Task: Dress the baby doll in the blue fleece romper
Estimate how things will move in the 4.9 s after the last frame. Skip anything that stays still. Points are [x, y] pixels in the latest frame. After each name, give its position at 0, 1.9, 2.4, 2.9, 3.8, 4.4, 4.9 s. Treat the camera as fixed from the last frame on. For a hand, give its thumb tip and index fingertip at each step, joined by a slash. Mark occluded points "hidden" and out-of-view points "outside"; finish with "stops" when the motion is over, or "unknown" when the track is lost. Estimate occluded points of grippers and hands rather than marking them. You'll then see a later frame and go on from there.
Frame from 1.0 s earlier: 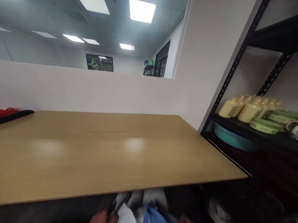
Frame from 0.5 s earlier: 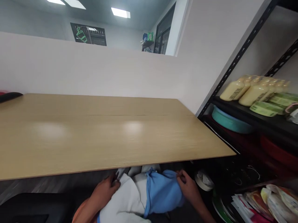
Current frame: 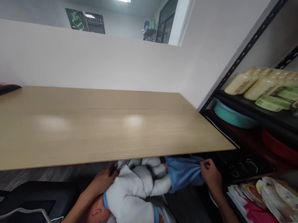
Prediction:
blue fleece romper: [184, 172] [152, 161] [140, 160] [152, 161] [152, 161] hidden hidden
left hand: [118, 170]/[117, 171] [120, 167]/[117, 165] [117, 165]/[117, 169] [109, 183]/[113, 164] unknown
right hand: [202, 163]/[203, 166] [151, 165]/[153, 156] [142, 155]/[142, 153] [160, 184]/[150, 170] unknown

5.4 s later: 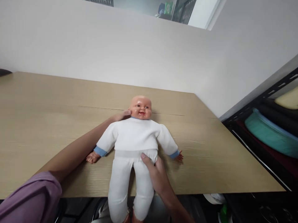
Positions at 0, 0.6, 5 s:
baby doll in white outfit: [136, 144] [136, 128] [136, 125]
left hand: [131, 112]/[142, 112] [133, 104]/[138, 96] unknown
right hand: [142, 154]/[140, 154] [146, 211]/[147, 170] unknown

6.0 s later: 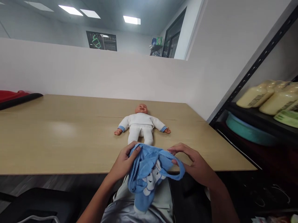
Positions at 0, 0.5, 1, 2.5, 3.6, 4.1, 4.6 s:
blue fleece romper: [149, 173] [143, 172] [150, 184] [135, 178] [139, 183] [136, 168] [137, 168]
left hand: [142, 147]/[143, 152] [143, 144]/[145, 149] [153, 172]/[149, 149] [138, 153]/[139, 151] [130, 172]/[141, 164] [128, 164]/[128, 156] [128, 163]/[129, 156]
right hand: [174, 160]/[169, 152] [150, 175]/[144, 164] [153, 148]/[150, 151] [146, 171]/[136, 155] [141, 160]/[138, 167] [134, 162]/[132, 153] [140, 162]/[138, 158]

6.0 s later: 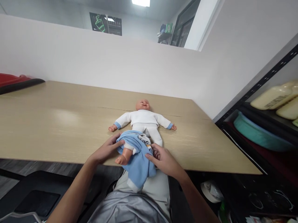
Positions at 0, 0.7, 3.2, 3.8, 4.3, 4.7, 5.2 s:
baby doll in white outfit: [144, 122] [144, 122] [146, 124] [145, 121] [145, 120] [142, 113] [143, 112]
blue fleece romper: [138, 156] [147, 164] [155, 164] [148, 146] [150, 139] [147, 128] [145, 128]
left hand: [126, 140]/[128, 134] [153, 159]/[155, 148] [158, 155]/[158, 147] [152, 137]/[152, 137] [150, 129]/[154, 126] [149, 122]/[151, 120] [144, 121]/[140, 118]
right hand: [146, 155]/[147, 154] [152, 157]/[154, 150] [165, 164]/[158, 159] [154, 148]/[153, 145] [159, 137]/[160, 136] unknown

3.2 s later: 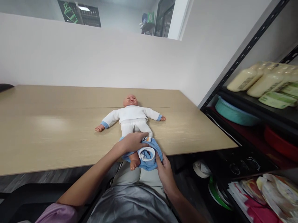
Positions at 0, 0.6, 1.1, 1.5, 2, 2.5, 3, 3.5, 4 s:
baby doll in white outfit: [134, 118] [132, 116] [132, 114] [129, 108] [130, 108] [129, 109] [129, 109] [132, 107] [131, 109]
blue fleece romper: [147, 155] [138, 139] [139, 132] [135, 122] [134, 122] [131, 122] [130, 123] [133, 117] [132, 119]
left hand: [149, 145]/[149, 138] [140, 130]/[141, 130] [137, 122]/[142, 119] [137, 115]/[139, 114] [132, 116]/[128, 113] [120, 115]/[118, 117] [123, 123]/[124, 122] [126, 112]/[125, 113] [122, 113]/[125, 112]
right hand: [156, 152]/[150, 149] [143, 140]/[143, 138] [147, 129]/[148, 128] unknown

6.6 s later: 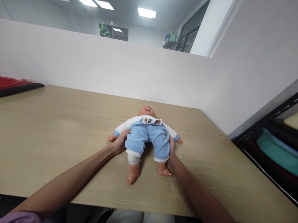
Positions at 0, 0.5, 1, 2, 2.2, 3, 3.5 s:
blue fleece romper: [148, 136] [144, 136] [144, 138] [144, 141] stops

